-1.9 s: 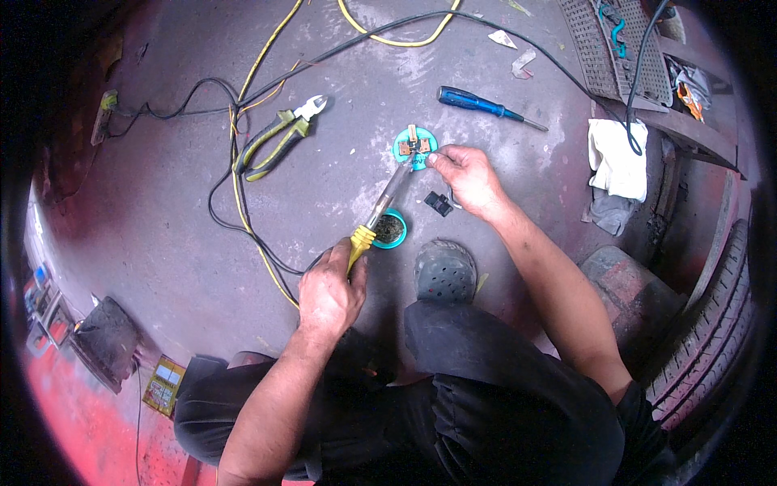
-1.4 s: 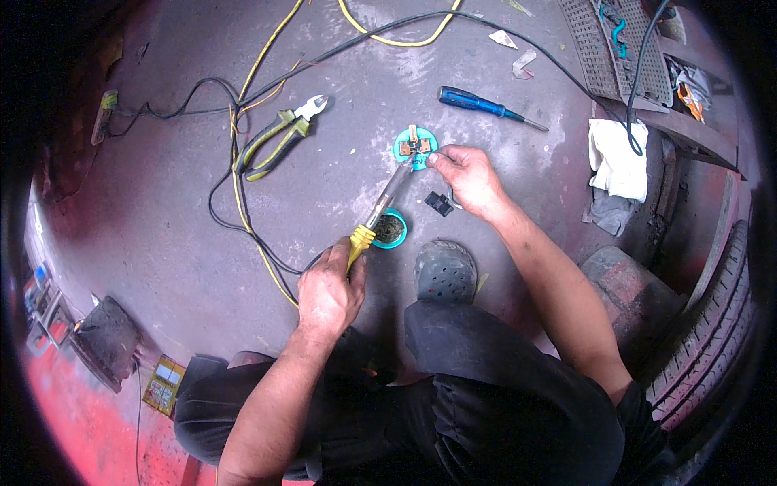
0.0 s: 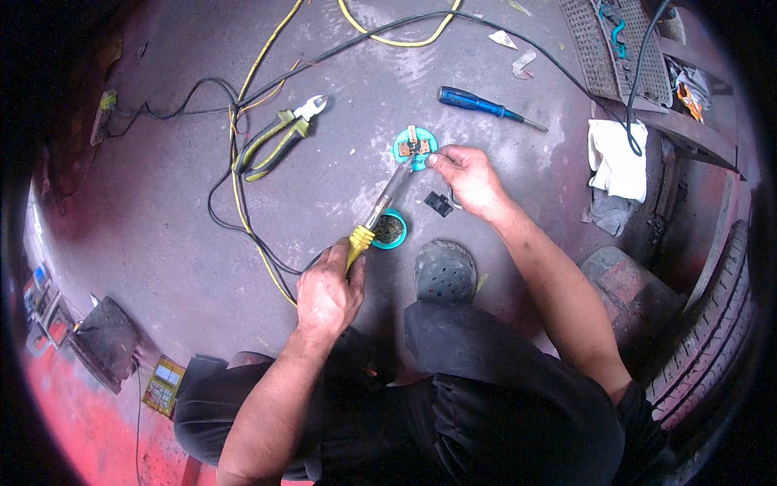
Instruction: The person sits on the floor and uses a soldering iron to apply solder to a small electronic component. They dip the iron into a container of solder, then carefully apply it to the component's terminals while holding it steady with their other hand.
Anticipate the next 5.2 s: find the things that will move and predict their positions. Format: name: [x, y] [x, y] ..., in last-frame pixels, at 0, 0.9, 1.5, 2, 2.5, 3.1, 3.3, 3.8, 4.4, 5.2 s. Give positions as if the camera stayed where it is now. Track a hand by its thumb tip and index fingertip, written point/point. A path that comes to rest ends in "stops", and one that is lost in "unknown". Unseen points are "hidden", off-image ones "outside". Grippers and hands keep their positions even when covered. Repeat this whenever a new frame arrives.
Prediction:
yellow-handled soldering iron: [367, 227] [366, 227] [353, 230] [358, 233] [343, 196] [304, 243] [320, 246] [321, 262] [327, 262] [323, 257]
thin solder wire: [452, 199] [452, 199] [452, 199] [452, 198] hidden hidden hidden hidden hidden [436, 233]
left hand: [360, 261]/[345, 242] [356, 261]/[344, 241] [347, 265]/[333, 247] [351, 267]/[338, 250] [345, 237]/[323, 228] [306, 289]/[286, 276] [316, 291]/[297, 278] [316, 301]/[296, 288] [325, 300]/[306, 288] [327, 297]/[307, 286]
right hand: [431, 159]/[431, 166] [431, 160]/[430, 165] [429, 159]/[428, 164] [437, 160]/[433, 167] [475, 164]/[476, 165] [412, 239]/[414, 227] [412, 242]/[412, 230] [415, 241]/[414, 235] [413, 243]/[406, 232] [422, 199]/[421, 201]

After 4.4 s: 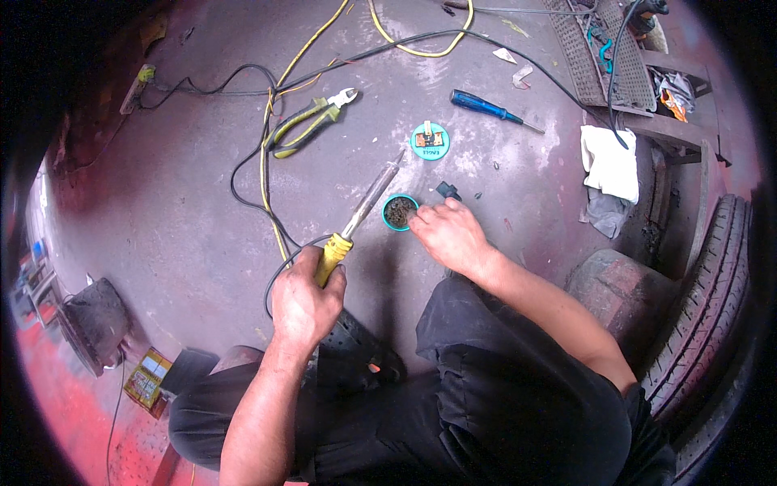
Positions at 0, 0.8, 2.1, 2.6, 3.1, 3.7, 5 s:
yellow-handled soldering iron: [344, 236] [340, 229] [318, 217] [347, 233] [337, 211] [356, 214] [363, 210]
thin solder wire: hidden [446, 218] [457, 178] [467, 158] [458, 164] hidden hidden
round teal lid: [430, 142] [430, 142] [430, 142] [430, 142] [416, 145] stops
left hand: [338, 272]/[320, 261] [340, 269]/[321, 259] [312, 261]/[294, 248] [342, 265]/[319, 262] [334, 242]/[311, 239] [353, 242]/[331, 242] [358, 236]/[338, 236]
right hand: [423, 231]/[417, 221] [435, 184]/[433, 190] [431, 225]/[426, 217] [455, 155]/[457, 151] [439, 158]/[438, 159] [431, 155]/[430, 163] [426, 155]/[425, 166]

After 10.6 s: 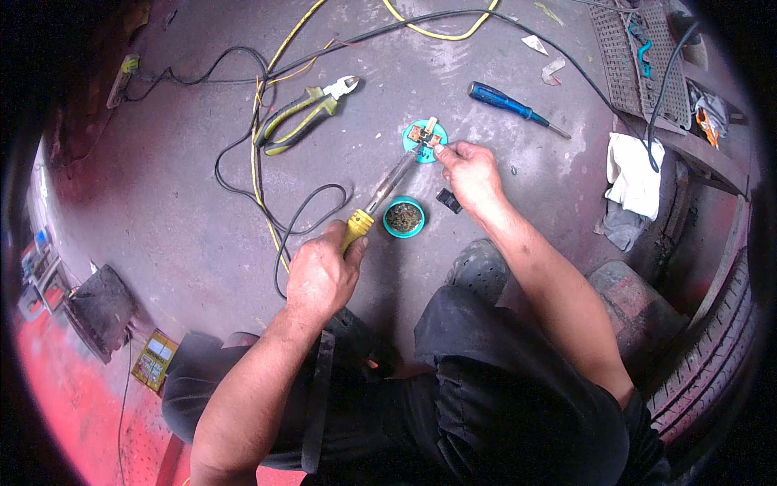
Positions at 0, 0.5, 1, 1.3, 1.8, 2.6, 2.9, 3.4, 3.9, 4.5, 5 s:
yellow-handled soldering iron: [367, 211] [367, 211] [368, 211] [367, 211] [368, 212] [369, 215] [358, 218] [351, 218] [341, 208] [356, 215] [367, 216]
left hand: [361, 242]/[340, 241] [362, 243]/[341, 242] [362, 243]/[341, 242] [362, 242]/[341, 242] [363, 243]/[342, 243] [365, 247]/[342, 246] [357, 248]/[335, 244] [359, 245]/[349, 252] [343, 233]/[325, 243] [356, 243]/[333, 243] [364, 245]/[342, 245]

